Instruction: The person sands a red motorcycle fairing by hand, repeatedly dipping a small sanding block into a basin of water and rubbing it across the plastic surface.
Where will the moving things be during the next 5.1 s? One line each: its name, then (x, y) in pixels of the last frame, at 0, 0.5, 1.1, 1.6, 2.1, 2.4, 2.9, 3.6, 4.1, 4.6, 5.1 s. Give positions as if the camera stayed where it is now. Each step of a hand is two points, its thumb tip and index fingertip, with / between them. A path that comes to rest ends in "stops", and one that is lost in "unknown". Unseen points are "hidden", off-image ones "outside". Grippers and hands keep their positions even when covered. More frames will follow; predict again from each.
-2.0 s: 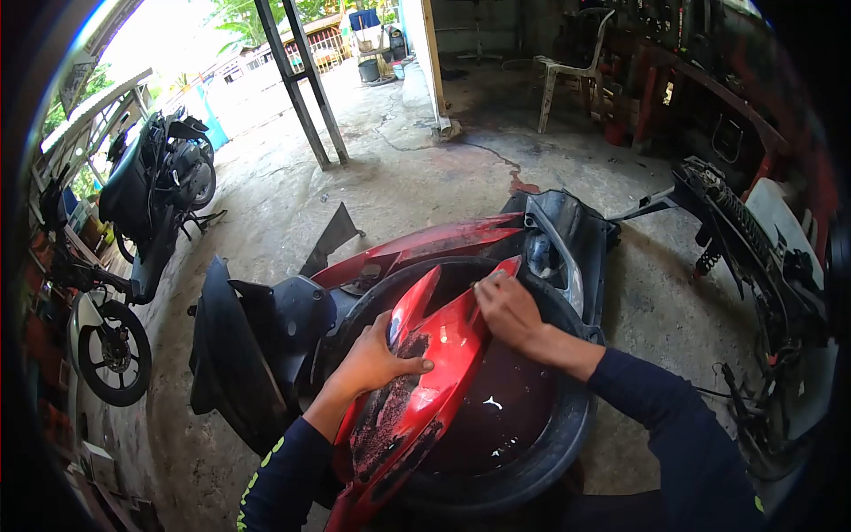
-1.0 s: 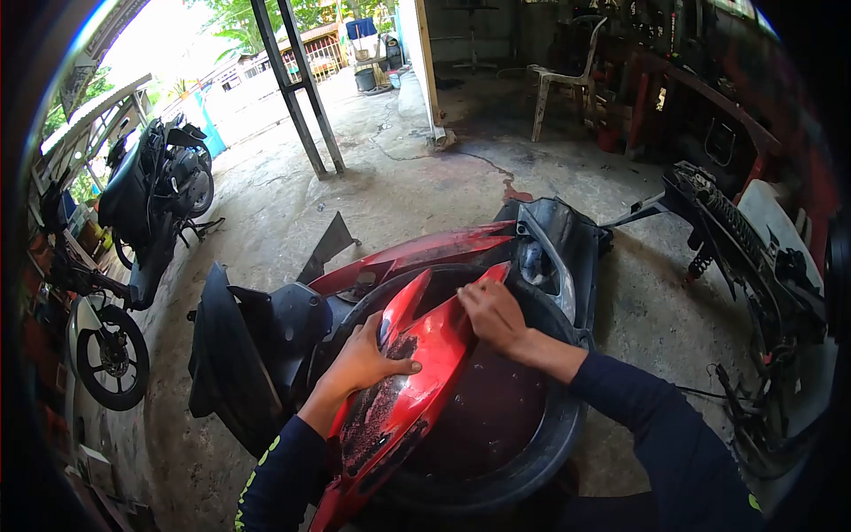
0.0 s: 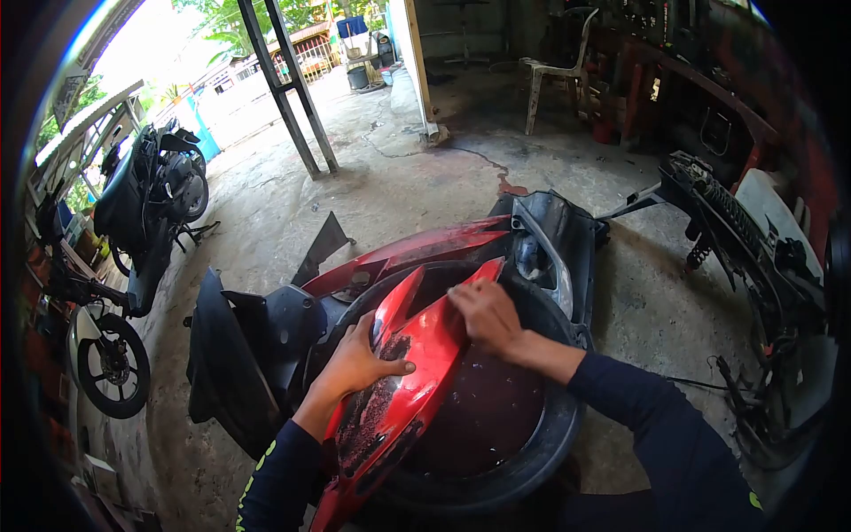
red fairing with worn black patches: (398, 386) (393, 385) (402, 390) (398, 393) (386, 404) (392, 405) (390, 389) (391, 388) stops
small sanding block: (463, 289) (495, 283) hidden hidden (459, 326) (397, 302) (442, 335) (450, 318) (446, 322) hidden hidden
left hand: (414, 367)/(374, 309) (404, 368)/(367, 308) (459, 354)/(444, 292) (460, 352)/(448, 292) (445, 383)/(443, 323) (457, 368)/(445, 307) (408, 403)/(354, 322) unknown
right hand: (463, 309)/(452, 288) (505, 286)/(490, 280) (496, 370)/(497, 369) (499, 380)/(498, 377) (469, 325)/(458, 327) (414, 293)/(391, 291) (446, 345)/(434, 332) (463, 320)/(449, 307) (448, 341)/(441, 326) (456, 310)/(458, 300) (460, 314)/(460, 301)

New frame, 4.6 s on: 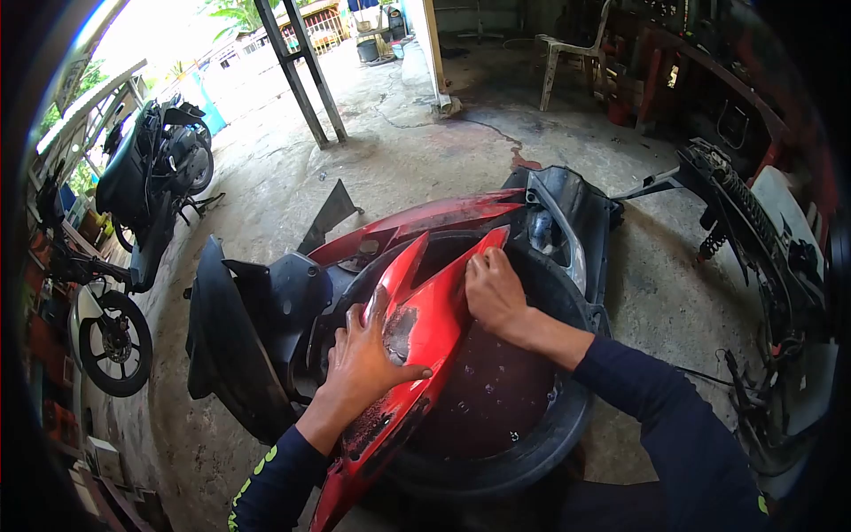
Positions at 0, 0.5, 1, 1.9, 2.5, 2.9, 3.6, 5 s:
small sanding block: hidden hidden hidden (448, 307) (448, 305) (469, 267) hidden hidden
right hand: (470, 282)/(472, 272) (474, 287)/(475, 273) (468, 294)/(468, 281) (447, 330)/(441, 307) (453, 315)/(449, 298) (463, 295)/(456, 269) (463, 295)/(455, 280) (470, 291)/(468, 271)

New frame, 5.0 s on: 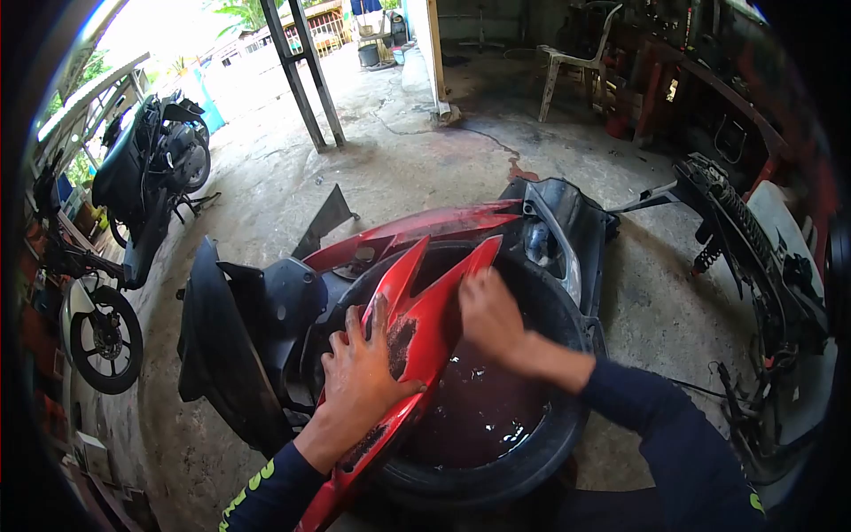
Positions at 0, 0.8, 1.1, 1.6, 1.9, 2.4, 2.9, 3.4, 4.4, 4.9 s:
small sanding block: hidden (472, 259) (467, 270) (440, 326) (448, 306) (501, 332) (476, 315) (436, 287) (412, 259) (459, 254)
left hand: (417, 384)/(374, 291) (415, 385)/(368, 294) (417, 386)/(366, 296) (411, 386)/(361, 299) (413, 389)/(363, 302) (473, 350)/(459, 279) (464, 368)/(456, 292) (474, 351)/(471, 275) (463, 348)/(460, 276) (471, 346)/(461, 270)
right hand: (466, 303)/(465, 282) (469, 281)/(461, 259) (468, 295)/(461, 279) (454, 331)/(441, 316) (458, 328)/(442, 307) (511, 313)/(504, 309) (495, 343)/(498, 343) (428, 267)/(423, 278) (420, 249)/(403, 248) (461, 238)/(448, 234)

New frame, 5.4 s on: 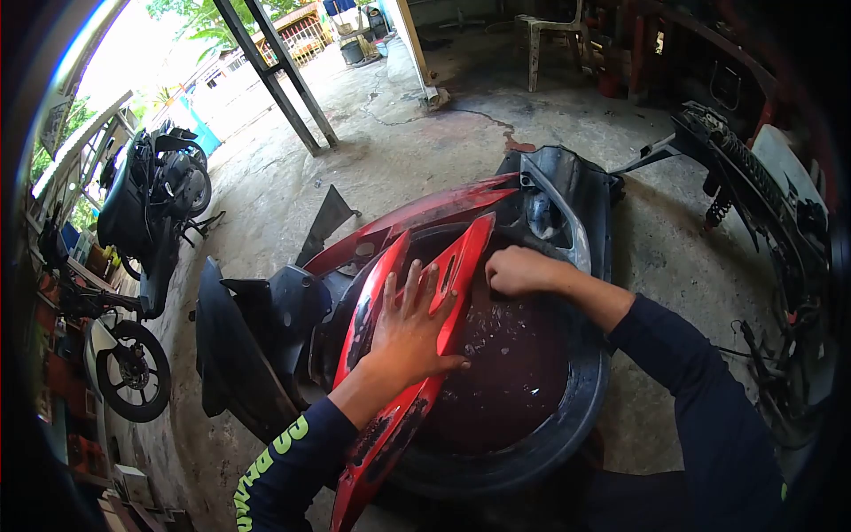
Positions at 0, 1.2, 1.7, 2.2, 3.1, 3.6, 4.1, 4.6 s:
small sanding block: (484, 286) (454, 269) (461, 269) (486, 285) (489, 273) (493, 268) (492, 267) (502, 256)
left hand: (466, 361)/(454, 287) (411, 393)/(354, 303) (412, 391)/(357, 303) (431, 367)/(381, 287) (431, 360)/(383, 293) stops
right hand: (498, 281)/(494, 282) (459, 286)/(444, 263) (468, 290)/(451, 269) (499, 299)/(479, 277) (498, 291)/(483, 272) (500, 289)/(486, 274) (498, 287)/(485, 270) (502, 273)/(498, 261)

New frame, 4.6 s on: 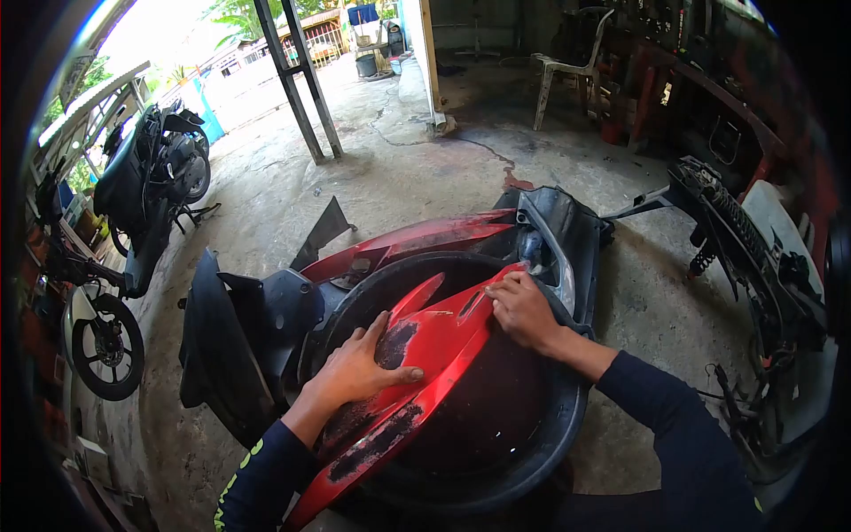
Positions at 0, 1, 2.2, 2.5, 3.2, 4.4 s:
small sanding block: (496, 287) (471, 313) (487, 293) (472, 311) (500, 288) (470, 320)
right hand: (494, 303)/(491, 291) (480, 331)/(473, 314) (487, 320)/(479, 307) (475, 334)/(469, 321) (498, 303)/(489, 286) (470, 346)/(461, 329)

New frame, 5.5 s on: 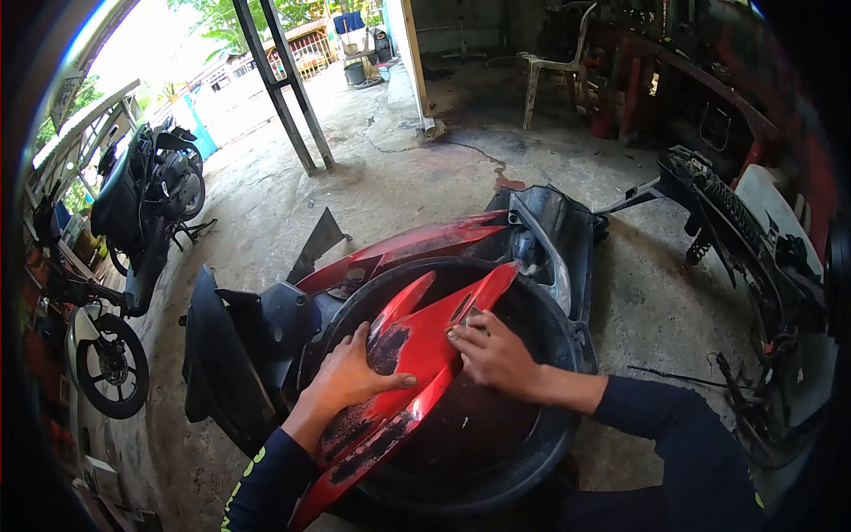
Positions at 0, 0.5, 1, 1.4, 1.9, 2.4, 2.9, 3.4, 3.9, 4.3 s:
small sanding block: (464, 323) (460, 320) (462, 310) (463, 309) (461, 322) (454, 324) (462, 309) (482, 289) (484, 290) (462, 314)
right hand: (467, 351)/(454, 335) (464, 347)/(455, 328) (472, 337)/(459, 319) (478, 332)/(465, 316) (469, 346)/(455, 327) (460, 349)/(446, 334) (471, 327)/(458, 307) (480, 316)/(471, 295) (489, 313)/(480, 302) (466, 341)/(452, 319)

